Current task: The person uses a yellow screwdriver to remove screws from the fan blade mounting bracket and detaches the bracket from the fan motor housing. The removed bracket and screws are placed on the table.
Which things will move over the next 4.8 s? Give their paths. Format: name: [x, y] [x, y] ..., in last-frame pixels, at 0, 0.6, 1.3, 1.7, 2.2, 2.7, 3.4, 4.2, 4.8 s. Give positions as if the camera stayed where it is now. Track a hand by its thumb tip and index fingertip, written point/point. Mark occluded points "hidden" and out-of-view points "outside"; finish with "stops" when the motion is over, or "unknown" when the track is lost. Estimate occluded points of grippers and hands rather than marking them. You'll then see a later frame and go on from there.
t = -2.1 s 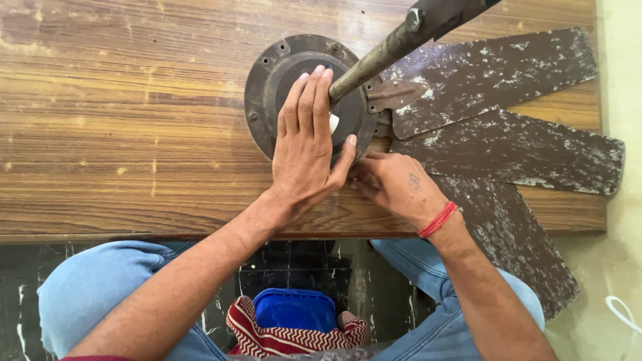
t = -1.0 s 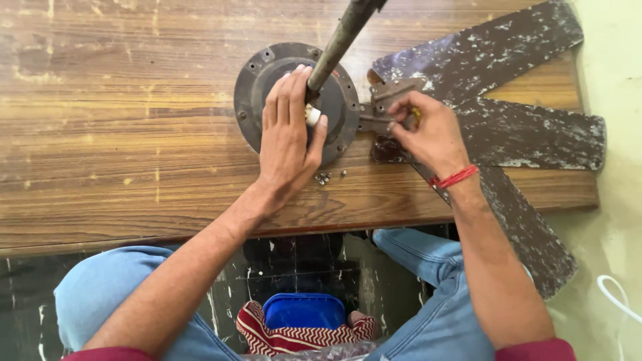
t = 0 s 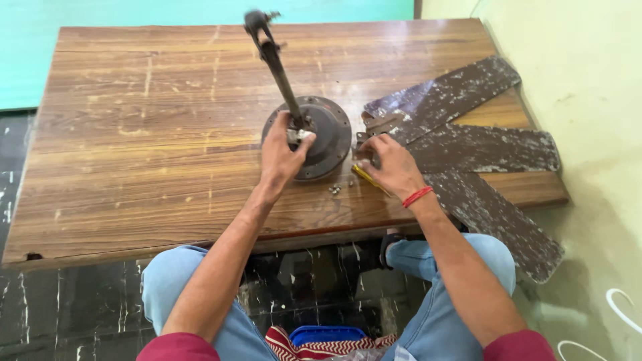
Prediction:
dark metal shackle bracket: [261, 30] [261, 30] [308, 78] [313, 77] [313, 72] [315, 70] [321, 72] [316, 69] [316, 68]
long metal bolt: [273, 49] [273, 49] [308, 93] [311, 93] [311, 87] [313, 86] [318, 85] [313, 86] [312, 86]
left hand: [312, 134]/[298, 113] [317, 99]/[287, 63] [294, 101]/[292, 82] [298, 102]/[297, 81] [294, 102]/[297, 76] [299, 99]/[297, 74] [301, 98]/[300, 76] [300, 94]/[297, 78] [307, 97]/[299, 74]
right hand: [359, 165]/[363, 151] [350, 100]/[351, 74] [325, 91]/[319, 76] [325, 89]/[323, 77] [324, 88]/[325, 79] [324, 88]/[316, 66] [330, 86]/[320, 77] [326, 85]/[325, 73] [326, 86]/[329, 70]

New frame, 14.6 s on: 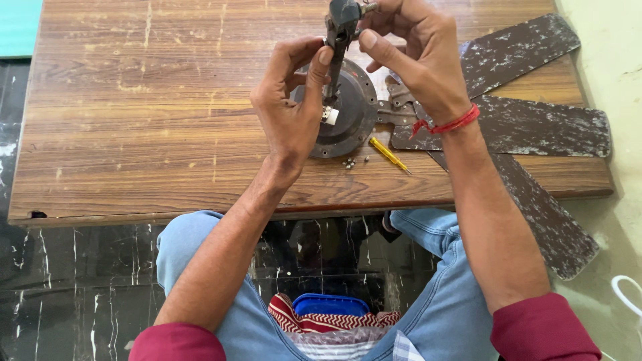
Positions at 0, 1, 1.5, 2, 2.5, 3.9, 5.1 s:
long metal bolt: [339, 38] [339, 38] [340, 38] [340, 39] [338, 40] [332, 39] [301, 37]
left hand: [327, 55]/[321, 43] [326, 55]/[320, 43] [328, 56]/[320, 45] [327, 54]/[321, 43] [326, 57]/[319, 36] [329, 55]/[326, 35] [289, 40]/[302, 58]
right hand: [366, 42]/[364, 22] [364, 36]/[361, 25] [362, 41]/[369, 26] [363, 42]/[370, 26] [363, 42]/[369, 29] [352, 45]/[352, 25] [404, 7]/[392, 16]

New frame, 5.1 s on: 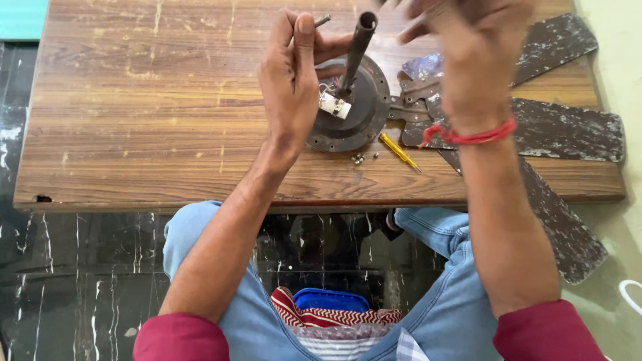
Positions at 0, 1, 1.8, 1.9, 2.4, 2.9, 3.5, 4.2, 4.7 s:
fan motor housing with downrod: [341, 103] [349, 122] [349, 122] [349, 122] [349, 122] [349, 122] [349, 122] [349, 122] [365, 150]
dark metal shackle bracket: hidden [331, 179] [340, 189] stops
long metal bolt: [319, 22] [307, 52] [300, 84] [302, 113] [309, 197] [337, 219] stops
left hand: [305, 26]/[317, 46] [278, 29]/[298, 41] [286, 49]/[296, 58] [298, 74]/[302, 79] [310, 158]/[304, 155] [316, 189]/[296, 156] [317, 206]/[296, 173] [322, 48]/outside [345, 36]/[337, 12]
right hand: outside/[417, 2] [333, 183]/[338, 174] [359, 184]/[359, 173] [364, 183]/[360, 172] [363, 189]/[366, 171] [383, 212]/[385, 184] [383, 201]/[380, 196] [380, 226]/[379, 222] [383, 227]/[380, 223]

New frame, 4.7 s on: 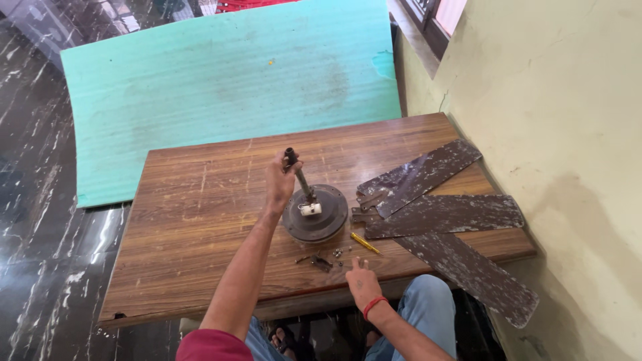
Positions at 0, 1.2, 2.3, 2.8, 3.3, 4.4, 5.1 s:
fan motor housing with downrod: [315, 213] [315, 195] [317, 188] [313, 186] stops
left hand: [300, 162]/[296, 152] [308, 159]/[295, 150] [315, 157]/[299, 150] [301, 157]/[298, 148] [307, 154]/[303, 140] [316, 155]/[300, 149] [310, 157]/[298, 150]
right hand: [357, 277]/[356, 276] [354, 267]/[348, 252] stops

